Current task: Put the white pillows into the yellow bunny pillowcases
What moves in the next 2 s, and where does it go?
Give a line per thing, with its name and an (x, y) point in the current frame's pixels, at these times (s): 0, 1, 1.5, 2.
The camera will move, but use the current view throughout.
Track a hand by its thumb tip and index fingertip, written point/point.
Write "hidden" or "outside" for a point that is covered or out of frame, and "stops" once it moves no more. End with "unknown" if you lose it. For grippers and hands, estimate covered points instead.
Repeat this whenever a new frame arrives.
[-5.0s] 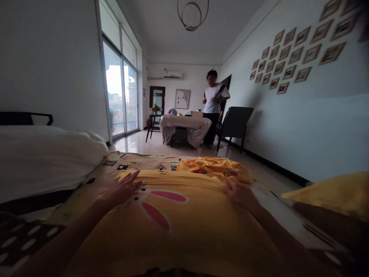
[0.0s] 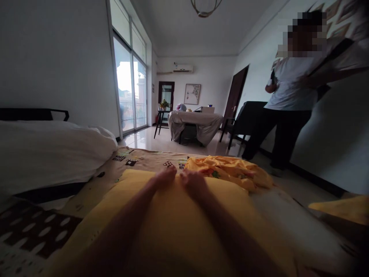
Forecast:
pillow in yellow bunny pillowcase: (176, 223) (179, 218) (174, 210) (182, 212)
left hand: (174, 175)/(175, 175) (182, 187)/(183, 189) (171, 183)/(168, 182) (158, 176)/(162, 170)
right hand: (183, 176)/(183, 179) (150, 274)/(144, 251) (187, 187)/(186, 185) (219, 179)/(217, 182)

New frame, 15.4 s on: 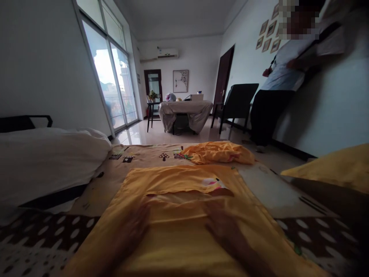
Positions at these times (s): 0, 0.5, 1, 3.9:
empty yellow bunny pillowcase: (182, 219) (181, 212) (180, 211) (171, 190)
left hand: (146, 226)/(152, 210) (159, 202)/(164, 201) (158, 200)/(163, 196) unknown
right hand: (198, 223)/(193, 205) (204, 250)/(195, 229) unknown

